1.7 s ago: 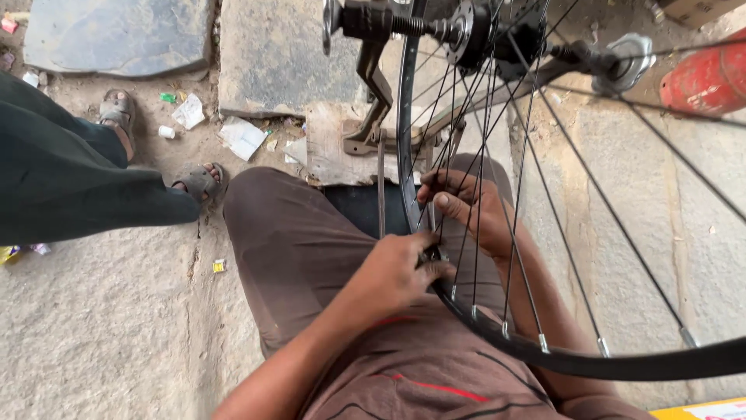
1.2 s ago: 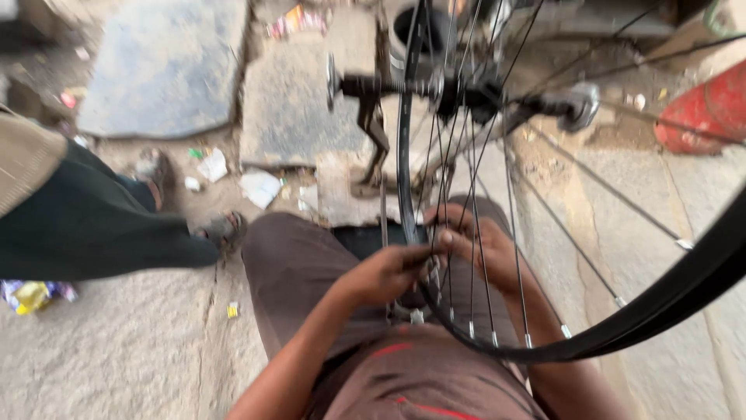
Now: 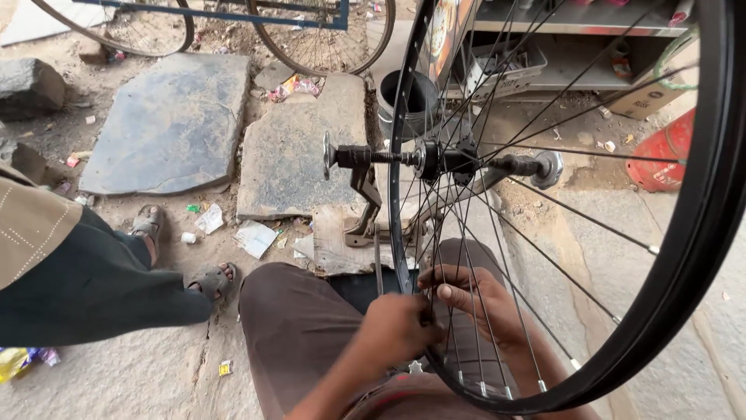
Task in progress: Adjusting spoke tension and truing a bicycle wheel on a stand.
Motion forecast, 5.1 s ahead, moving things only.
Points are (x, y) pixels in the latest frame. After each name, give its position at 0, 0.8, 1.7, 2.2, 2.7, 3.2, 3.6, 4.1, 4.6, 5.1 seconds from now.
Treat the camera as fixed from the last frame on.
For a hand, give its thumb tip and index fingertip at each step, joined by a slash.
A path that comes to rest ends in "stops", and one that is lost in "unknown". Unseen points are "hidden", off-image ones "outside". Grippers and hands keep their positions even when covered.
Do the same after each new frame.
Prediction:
black spoked bicycle wheel: (451, 161) (445, 165) (451, 165) (448, 159) (445, 149) (440, 159) (512, 188) (448, 176) (367, 179) (363, 166)
round silver spoke wrench: (428, 315) (419, 336) (429, 334) (431, 334) (437, 334) (421, 351) hidden hidden hidden hidden
left hand: (442, 334)/(426, 324) (427, 351)/(431, 320) (432, 346)/(431, 326) (416, 345)/(442, 340) (453, 351)/(426, 333) (410, 350)/(416, 340) (392, 143)/(384, 147) (329, 119)/(319, 133) (336, 139)/(329, 138) (341, 312)/(339, 296)
right hand: (443, 292)/(428, 284) (447, 285)/(420, 263) (444, 267)/(421, 248) (445, 274)/(421, 247) (448, 260)/(423, 254) (430, 266)/(413, 274) (537, 296)/(500, 277) (507, 268)/(488, 276) (408, 295)/(401, 299) (403, 302)/(403, 313)

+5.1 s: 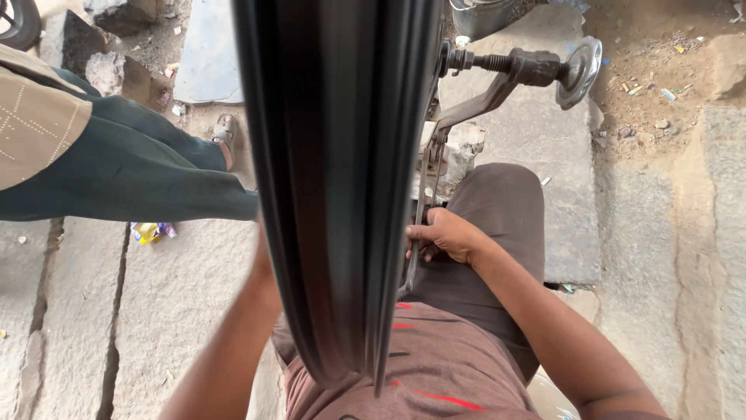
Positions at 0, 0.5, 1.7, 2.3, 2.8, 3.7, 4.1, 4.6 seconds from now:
black spoked bicycle wheel: (356, 76) (359, 67) (360, 80) (379, 59) (384, 42) (391, 50) (438, 68) (419, 69)
left hand: (331, 236)/(332, 221) (385, 348)/(391, 337) (368, 347)/(367, 346) (334, 365)/(339, 355) (320, 311)/(326, 300) (382, 304)/(396, 283) (402, 288)/(401, 261) (379, 313)/(415, 301)
right hand: (403, 231)/(404, 242) (405, 230)/(410, 239) (411, 243)/(412, 244) (409, 229)/(416, 241) (421, 216)/(444, 192) (393, 214)/(426, 165) (394, 231)/(399, 198) (403, 237)/(421, 208)

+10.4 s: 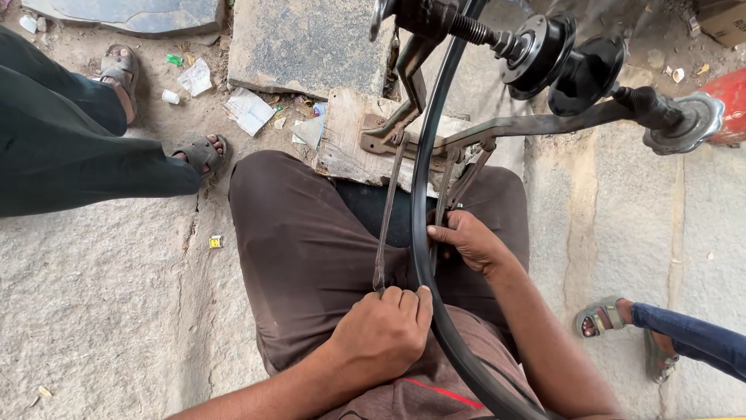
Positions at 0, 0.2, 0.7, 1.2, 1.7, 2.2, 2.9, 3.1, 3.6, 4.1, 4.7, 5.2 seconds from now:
black spoked bicycle wheel: (565, 68) (564, 66) (566, 67) (565, 69) (564, 64) (565, 64) (568, 53) (565, 52) (561, 51) (569, 54) (553, 42) (564, 46)
round silver spoke wrench: hidden hidden hidden hidden hidden hidden (433, 227) (431, 232) (428, 234) (457, 304) (444, 293) (426, 246)
left hand: (418, 313)/(422, 288) (418, 313)/(421, 287) (416, 312)/(421, 286) (408, 312)/(416, 280) (435, 383)/(462, 353) (427, 341)/(436, 318) (425, 227)/(440, 211) (426, 237)/(438, 218) (442, 258)/(435, 237) (446, 316)/(475, 301) (430, 292)/(471, 273) (432, 249)/(444, 227)
right hand: (429, 229)/(427, 234) (429, 229)/(426, 234) (429, 230)/(427, 234) (427, 231)/(426, 235) (428, 228)/(425, 232) (430, 228)/(429, 234) (449, 235)/(454, 182) (449, 230)/(451, 189) (452, 238)/(450, 195) (501, 274)/(470, 223) (480, 250)/(461, 211) (467, 237)/(459, 203)

